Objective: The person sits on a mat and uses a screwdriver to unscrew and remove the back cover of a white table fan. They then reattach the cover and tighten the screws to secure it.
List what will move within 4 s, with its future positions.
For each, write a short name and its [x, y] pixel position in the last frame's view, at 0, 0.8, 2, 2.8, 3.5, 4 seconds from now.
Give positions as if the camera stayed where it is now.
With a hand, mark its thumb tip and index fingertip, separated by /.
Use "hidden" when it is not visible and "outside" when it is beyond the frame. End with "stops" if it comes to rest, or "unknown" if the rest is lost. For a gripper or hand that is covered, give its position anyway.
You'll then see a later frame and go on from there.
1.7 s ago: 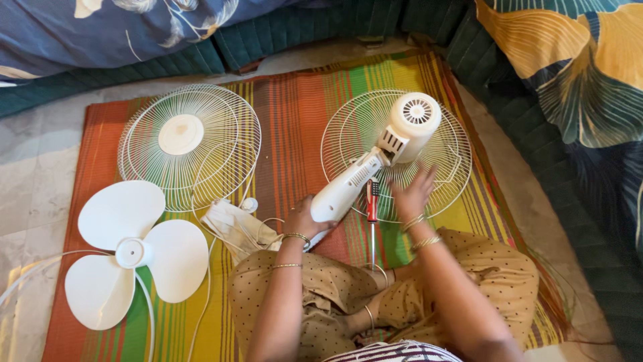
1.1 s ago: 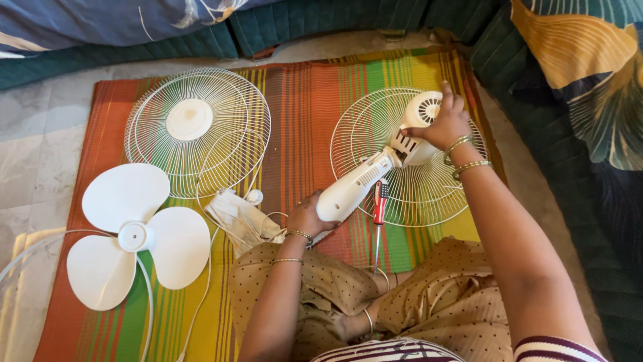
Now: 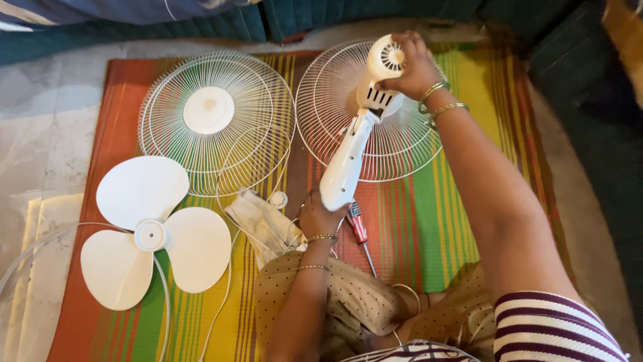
white table fan body with rear grille: [370, 113] [381, 114] [385, 119] [385, 119] [385, 119] [387, 127]
red-handled screwdriver: [360, 231] [410, 186] [502, 206] stops
white power cord with plug: [230, 256] [230, 256] [360, 246] [446, 234] [418, 232] [409, 290]
white cloth: [264, 224] [264, 224] [264, 224] [264, 224] [264, 224] [333, 238]
left hand: [349, 206]/[318, 183] [362, 201]/[360, 187] [352, 245]/[341, 236] [305, 234]/[299, 215] [245, 261]/[230, 252] [308, 248]/[318, 241]
right hand: [380, 90]/[398, 39] [409, 193]/[418, 188] [401, 228]/[415, 192] [460, 197]/[441, 204] [458, 197]/[436, 202] [408, 234]/[423, 204]

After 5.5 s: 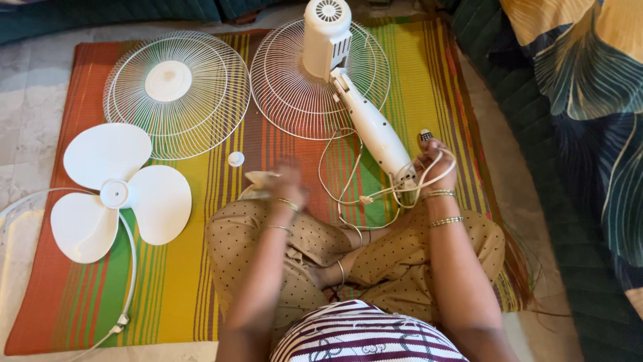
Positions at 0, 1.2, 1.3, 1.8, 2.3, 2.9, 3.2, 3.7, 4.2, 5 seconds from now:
white table fan body with rear grille: [339, 78] [339, 78] [339, 78] [339, 78] [339, 78] [329, 69] [325, 68] [318, 73] [321, 79] [291, 97]
white power cord with plug: [412, 186] [360, 215] [371, 220] [474, 202] [495, 190] [496, 202] stops
left hand: [299, 190]/[291, 161] [346, 207]/[339, 200] [371, 229]/[368, 214] [439, 280]/[457, 255] [305, 184]/[304, 170] [264, 137]/[268, 135] [254, 131]/[263, 130] [247, 117]/[252, 113] [236, 127]/[248, 123] [198, 140]/[208, 143]
right hand: [431, 142]/[429, 143] [367, 238]/[376, 192] [362, 257]/[364, 202] [495, 183]/[486, 186] [539, 210]/[511, 216] [358, 149]/[384, 115] [359, 151]/[379, 120] [358, 152]/[378, 121] [357, 154]/[377, 124] [348, 167]/[357, 133]

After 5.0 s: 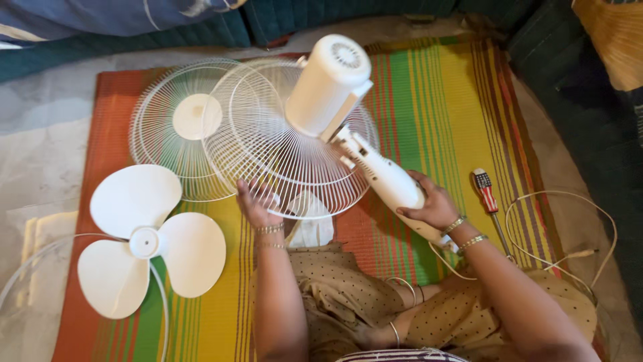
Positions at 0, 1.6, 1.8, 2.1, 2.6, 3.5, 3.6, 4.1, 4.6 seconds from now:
white table fan body with rear grille: [340, 136] [314, 156] [313, 157] [316, 158] [308, 155] stops
red-handled screwdriver: [488, 199] [488, 199] [488, 199] [488, 199] [488, 199] [551, 180] [560, 189] [569, 243] [521, 227]
left hand: [238, 182]/[247, 182] [255, 256]/[253, 258] [259, 231]/[249, 231] [313, 210]/[297, 197] [337, 208]/[339, 202] [365, 241]/[366, 237] [371, 245]/[371, 241] [388, 275]/[381, 273] [419, 262]/[410, 259]
right hand: [400, 212]/[409, 172] [402, 198]/[403, 162] [403, 203]/[402, 165] [422, 196]/[421, 169] [489, 184]/[503, 174] [535, 170]/[567, 155] [546, 177]/[600, 163] [550, 225]/[609, 210] [531, 229]/[549, 226]

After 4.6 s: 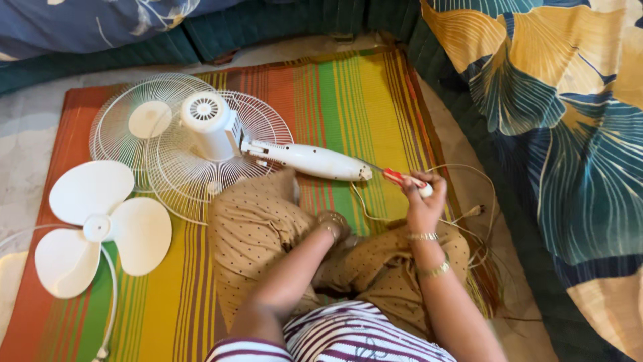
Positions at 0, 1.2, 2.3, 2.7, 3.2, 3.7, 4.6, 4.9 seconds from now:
red-handled screwdriver: [395, 177] [343, 157] [394, 152] [406, 176] [386, 200] [391, 190] [459, 234] [431, 236]
left hand: [348, 229]/[343, 229] [302, 180]/[298, 145] [302, 176]/[302, 146] [300, 178]/[300, 145] [315, 186]/[302, 151] [366, 205]/[358, 206] [420, 245]/[427, 243] [386, 274]/[399, 282]
right hand: [409, 181]/[422, 178] [348, 160]/[358, 156] [413, 153]/[429, 155] [428, 168]/[437, 167] [394, 185]/[396, 182] [416, 170]/[417, 168] [530, 225]/[518, 221] [595, 263]/[574, 252]

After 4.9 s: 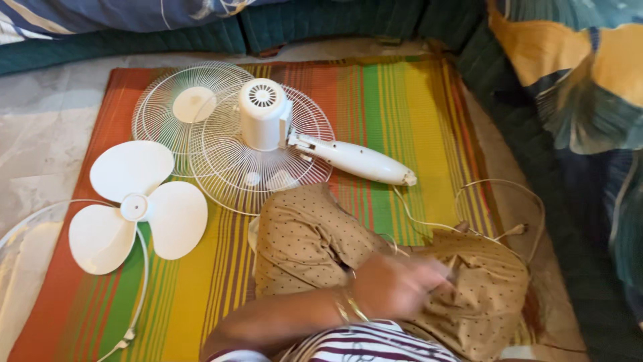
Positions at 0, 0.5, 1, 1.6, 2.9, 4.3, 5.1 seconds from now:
white table fan body with rear grille: [292, 139] [292, 139] [292, 139] [292, 139] [292, 139] [292, 139] [278, 137]
red-handled screwdriver: [469, 240] [419, 237] [409, 229] [407, 247] [419, 261] [399, 262] [414, 214]
left hand: [424, 272]/[437, 281] [329, 188]/[341, 213] [341, 194]/[348, 217] [393, 199]/[400, 188] [422, 152]/[426, 184] [409, 235]/[421, 231] [368, 165]/[377, 153]
right hand: outside/[622, 265] [454, 226]/[434, 226] [447, 241]/[440, 229] [387, 259]/[401, 245] [407, 281]/[404, 273] [386, 272]/[393, 261] [414, 232]/[419, 221]

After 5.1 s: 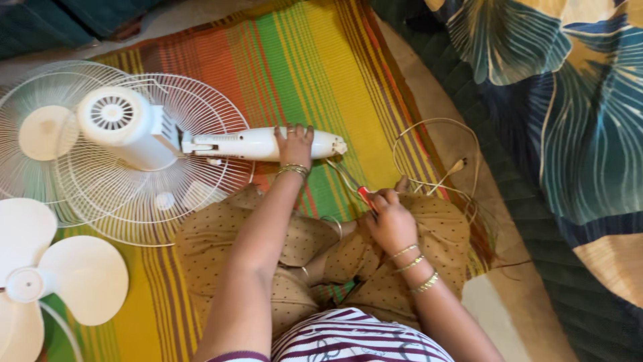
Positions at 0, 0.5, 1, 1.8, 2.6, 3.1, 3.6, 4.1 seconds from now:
red-handled screwdriver: [364, 194] [361, 187] [357, 183] [359, 178] [356, 184] [358, 181] [353, 180] [352, 199]
left hand: [305, 142]/[310, 127] [303, 149]/[308, 126] [304, 148]/[308, 125] [304, 152]/[309, 126] [308, 144]/[312, 127] [307, 145]/[311, 125] [310, 162]/[313, 131] [299, 191]/[308, 160]
right hand: [369, 214]/[371, 199] [366, 207]/[368, 194] [360, 198]/[362, 184] [364, 185]/[368, 176] [362, 199]/[370, 189] [363, 191]/[370, 179] [353, 184]/[356, 176] [353, 199]/[355, 190]

